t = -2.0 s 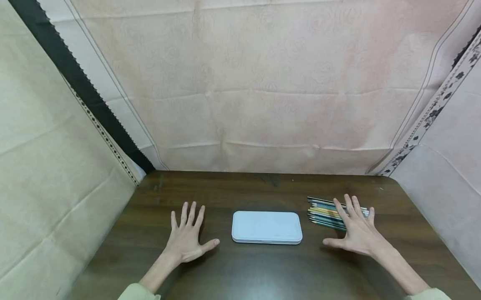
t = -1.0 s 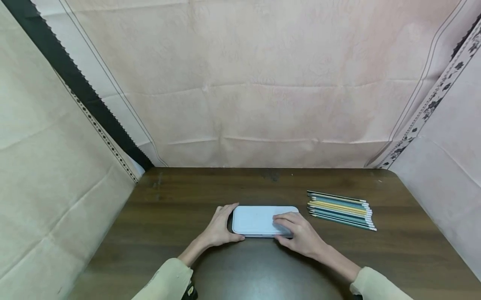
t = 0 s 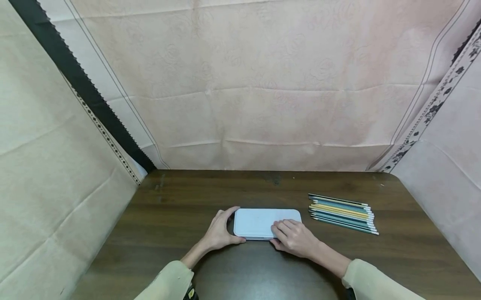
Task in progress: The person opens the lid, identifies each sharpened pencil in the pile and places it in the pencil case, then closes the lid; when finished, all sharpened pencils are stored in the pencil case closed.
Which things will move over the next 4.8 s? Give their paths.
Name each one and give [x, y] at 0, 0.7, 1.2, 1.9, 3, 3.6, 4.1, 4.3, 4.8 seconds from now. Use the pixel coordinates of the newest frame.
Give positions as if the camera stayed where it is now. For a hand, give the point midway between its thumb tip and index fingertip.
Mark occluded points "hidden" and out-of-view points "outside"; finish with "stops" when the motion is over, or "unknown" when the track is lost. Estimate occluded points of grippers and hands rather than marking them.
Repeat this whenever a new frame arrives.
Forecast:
light blue pencil case: [267, 224] [267, 223] [268, 219] [268, 213] stops
right hand: [269, 234] [279, 224] [293, 199] [293, 187] [298, 189] [336, 212] [354, 228] stops

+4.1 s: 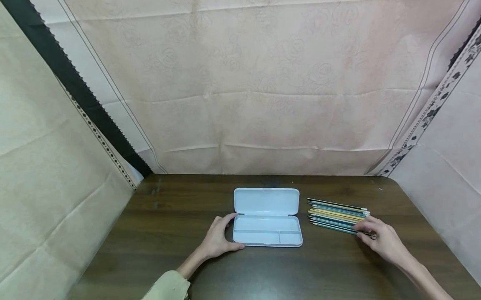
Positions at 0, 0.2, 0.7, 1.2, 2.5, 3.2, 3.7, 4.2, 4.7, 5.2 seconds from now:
teal pencil: [343, 230] [343, 230] [344, 230] [343, 230] [323, 225] [302, 225] [283, 223] [273, 225] [267, 227] [264, 228]
right hand: [354, 233] [355, 234] [355, 236] [356, 235] [336, 230] [316, 228] [297, 227] [285, 228] [280, 229] [276, 229]

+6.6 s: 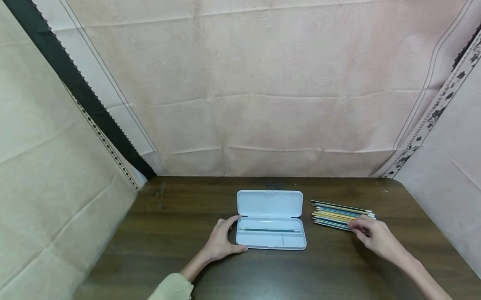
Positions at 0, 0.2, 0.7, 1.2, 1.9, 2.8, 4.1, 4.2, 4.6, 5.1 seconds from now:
teal pencil: [343, 226] [343, 226] [343, 226] [344, 227] [344, 227] [344, 226] [310, 226] [307, 227] [288, 227] [275, 228]
dark striped pencil: [343, 228] [343, 228] [343, 228] [344, 229] [345, 231] [353, 233] stops
right hand: [349, 230] [356, 231] [366, 232] [367, 233] [364, 234] [363, 232] [325, 231] [321, 230] [306, 230] [295, 231]

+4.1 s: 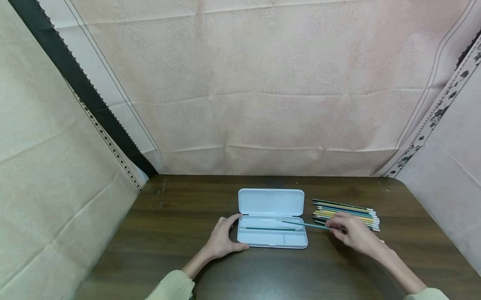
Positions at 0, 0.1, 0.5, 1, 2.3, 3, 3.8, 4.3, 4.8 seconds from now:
teal pencil: [311, 225] [308, 226] [289, 226] [276, 227] [271, 228] stops
right hand: [326, 230] [322, 229] [307, 229] [296, 230] [309, 224] [355, 221] [366, 226] stops

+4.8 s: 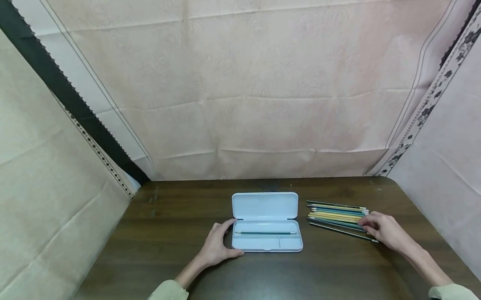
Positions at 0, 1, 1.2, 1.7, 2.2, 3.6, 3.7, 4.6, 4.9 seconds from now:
small bunch of teal pencils: [340, 223] [339, 221] [339, 220] [331, 221] [319, 223] [280, 226] [279, 226] [268, 228] [267, 229]
right hand: [359, 227] [359, 226] [359, 226] [350, 226] [338, 228] [300, 229] [298, 229] [286, 229] [285, 229]

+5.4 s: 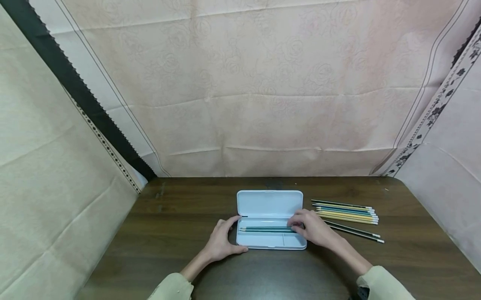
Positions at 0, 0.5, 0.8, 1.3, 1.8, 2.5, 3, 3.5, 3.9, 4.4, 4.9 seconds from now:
right hand: [288, 228] [313, 220] [340, 217] [360, 215] [365, 216] [366, 217] [365, 218] stops

